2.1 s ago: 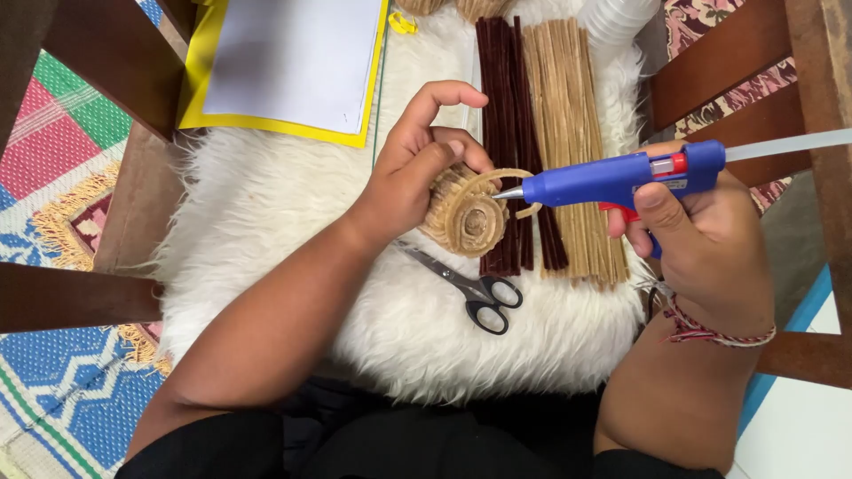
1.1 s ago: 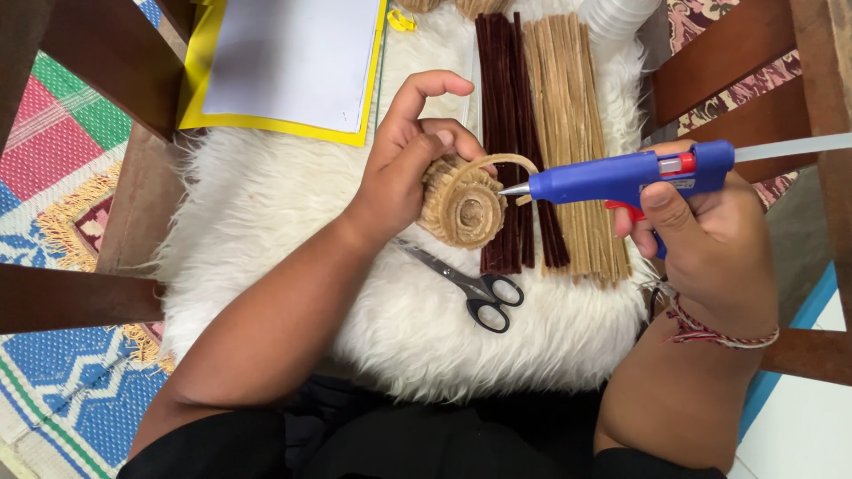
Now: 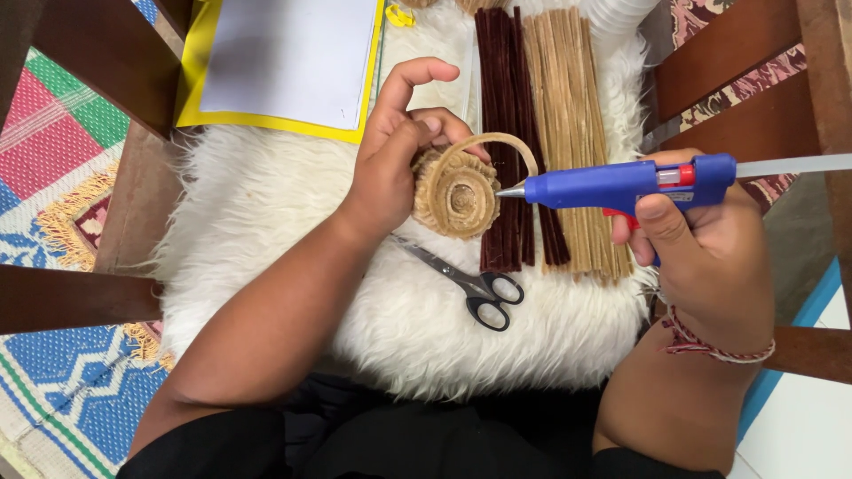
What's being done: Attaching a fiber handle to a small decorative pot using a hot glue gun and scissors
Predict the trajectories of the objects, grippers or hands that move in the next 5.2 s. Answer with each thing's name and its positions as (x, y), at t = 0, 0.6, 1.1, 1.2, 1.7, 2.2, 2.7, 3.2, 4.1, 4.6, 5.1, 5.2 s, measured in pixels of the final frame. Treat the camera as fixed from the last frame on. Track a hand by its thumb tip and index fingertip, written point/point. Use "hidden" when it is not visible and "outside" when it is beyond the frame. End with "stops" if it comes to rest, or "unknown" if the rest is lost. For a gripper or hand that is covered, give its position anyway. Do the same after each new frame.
tan pipe-cleaner pot with spiral base: (457, 194) (456, 192) (455, 189) (455, 188) (453, 185) (453, 181) (452, 176) stops
blue hot glue gun: (631, 188) (630, 195) (628, 199) (627, 199) (623, 204) (616, 206) (612, 209) (604, 201) (586, 189) (580, 185) stops
left hand: (435, 123)/(452, 81) (430, 120)/(447, 76) (427, 117)/(444, 73) (425, 117)/(442, 73) (425, 116)/(440, 72) (419, 115)/(436, 69) (416, 112)/(430, 66) (409, 107)/(420, 68) (412, 111)/(413, 74) (413, 106)/(415, 80) stops
right hand: (645, 191)/(632, 185) (643, 200)/(635, 185) (641, 206)/(633, 191) (637, 207)/(630, 193) (634, 211)/(627, 195) (627, 215)/(622, 196) (621, 217)/(621, 194) (613, 210)/(612, 195) (591, 198)/(594, 185) (585, 195)/(588, 180) stops

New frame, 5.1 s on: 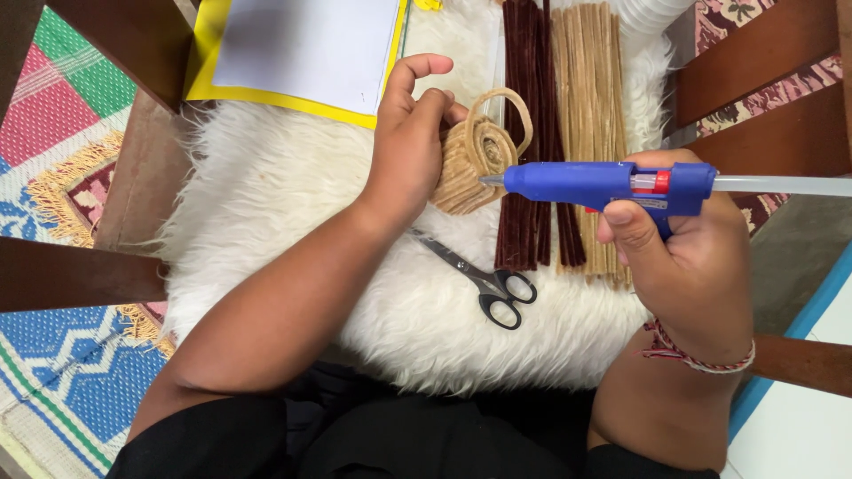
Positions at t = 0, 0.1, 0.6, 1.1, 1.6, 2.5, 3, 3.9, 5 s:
blue hot glue gun: (610, 185) (609, 185) (605, 182) (606, 180) (608, 179) (617, 184) (614, 218) (616, 223) (622, 224)
right hand: (617, 196)/(619, 180) (618, 196)/(622, 177) (613, 197)/(606, 216) (611, 198)/(622, 174) (613, 194)/(624, 174) (629, 197)/(632, 175) (623, 231)/(627, 205) (623, 236)/(634, 209) (625, 240)/(638, 207)

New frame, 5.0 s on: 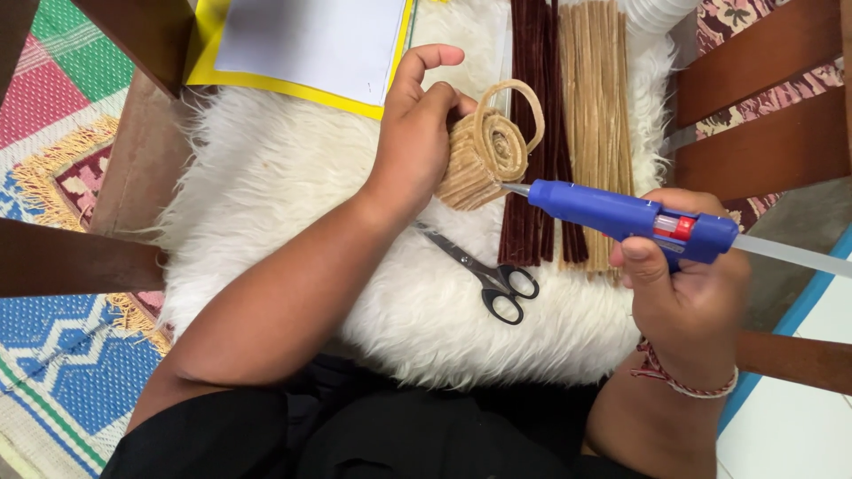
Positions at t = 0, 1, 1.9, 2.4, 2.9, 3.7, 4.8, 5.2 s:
blue hot glue gun: (631, 221) (651, 216) (661, 214) (669, 204) (664, 204) (612, 194) (798, 194) (779, 222)
left hand: (448, 96)/(458, 61) (446, 96)/(456, 59) (455, 98)/(466, 57) (464, 98)/(477, 62) (472, 104)/(491, 64) (467, 98)/(477, 55) (461, 103)/(470, 60) (464, 108)/(475, 60)
right hand: (635, 236)/(647, 205) (653, 231)/(661, 207) (667, 228)/(665, 207) (677, 219)/(675, 198) (675, 220)/(671, 197) (648, 200)/(582, 186) (772, 224)/(811, 205) (760, 230)/(753, 225)

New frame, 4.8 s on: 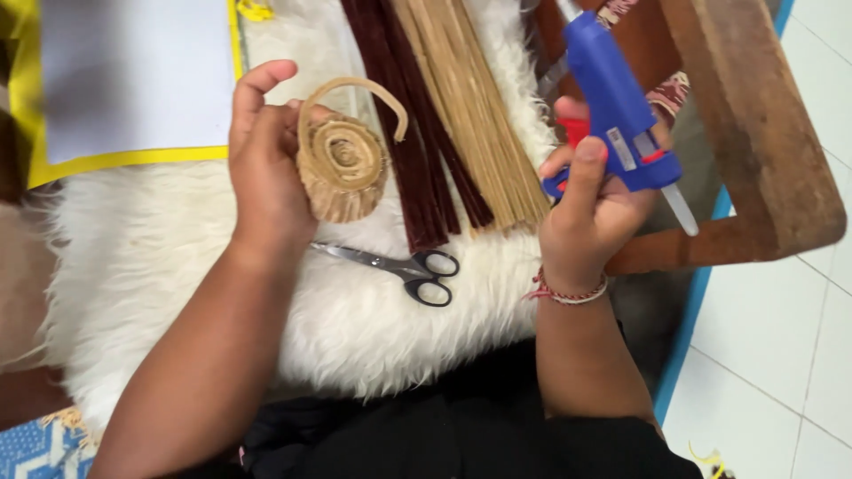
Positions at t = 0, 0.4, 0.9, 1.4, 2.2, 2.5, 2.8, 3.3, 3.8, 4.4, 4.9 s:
tan pipe-cleaner pot with spiral base: (342, 168) (343, 169) (344, 168) (346, 168) (347, 168) (348, 168) (346, 168) (359, 181) (354, 192) (348, 189) (341, 183)
blue hot glue gun: (612, 104) (641, 128) (599, 154) (599, 157) (590, 167) (569, 174) (554, 168) stops
left hand: (292, 119)/(285, 75) (296, 123)/(289, 73) (294, 121)/(291, 73) (295, 123)/(291, 76) (300, 120)/(293, 77) (299, 122)/(294, 78) (297, 119)/(295, 77) (318, 129)/(315, 82) (305, 112)/(311, 79) (311, 133)/(284, 73) (314, 138)/(267, 82)
right hand: (598, 140)/(627, 110) (626, 141)/(623, 137) (584, 168)/(632, 141) (597, 172)/(643, 150) (577, 180)/(649, 166) (558, 217)/(624, 190) (557, 220)/(595, 190) (490, 136)/(464, 114) (386, 125)/(375, 121) (404, 158)/(391, 157) (405, 171)/(392, 163)

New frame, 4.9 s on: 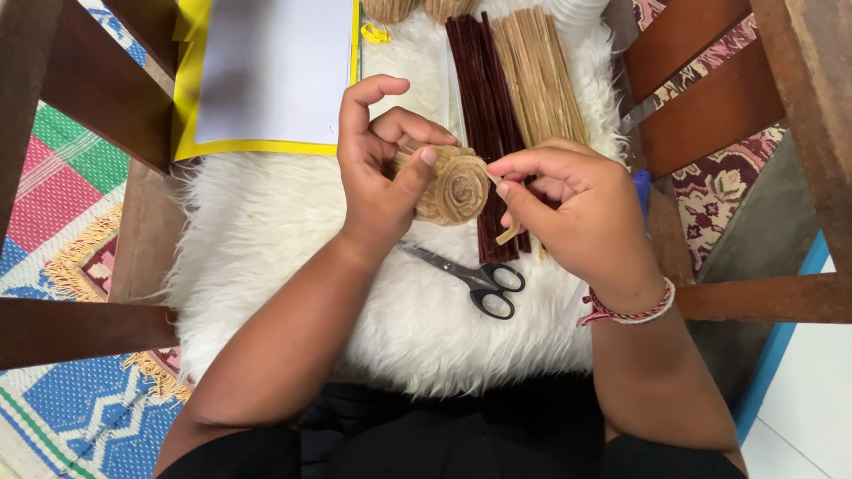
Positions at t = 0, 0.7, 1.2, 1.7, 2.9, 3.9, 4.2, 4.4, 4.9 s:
tan pipe-cleaner pot with spiral base: (446, 186) (443, 180) (441, 180) (439, 176) (440, 187) (502, 164) (496, 155) (495, 154) (493, 146)
left hand: (435, 144)/(403, 94) (432, 146)/(393, 93) (432, 146)/(392, 95) (435, 149)/(393, 96) (384, 171)/(381, 98) (499, 191)/(496, 136) (489, 175)/(482, 133) (488, 173)/(481, 135) (491, 173)/(471, 142)
right hand: (502, 183)/(491, 174) (501, 196)/(484, 173) (490, 204)/(486, 178) (492, 200)/(483, 171) (471, 202)/(463, 140) (517, 219)/(550, 96) (549, 165)/(554, 147) (547, 166)/(547, 154) (540, 159)/(562, 164)

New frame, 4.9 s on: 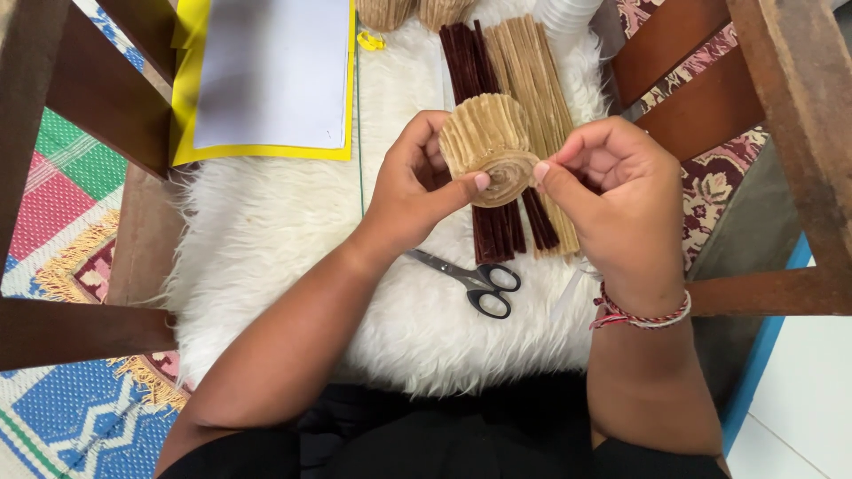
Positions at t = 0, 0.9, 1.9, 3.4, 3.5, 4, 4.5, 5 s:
tan pipe-cleaner pot with spiral base: (489, 149) (488, 148) (455, 147) (437, 136) (433, 133) (437, 133) stops
left hand: (488, 175)/(468, 145) (484, 170)/(468, 146) (457, 143)/(452, 127) (439, 123)/(435, 122) (435, 119)/(429, 118) (441, 116)/(435, 113) (439, 113)/(436, 123) (439, 104)/(444, 108)
right hand: (535, 160)/(556, 165) (579, 166)/(535, 145) (545, 190)/(547, 145) (510, 122)/(536, 109) (500, 112)/(513, 107) (496, 128)/(475, 107) (459, 185)/(463, 116) (450, 195)/(456, 109)

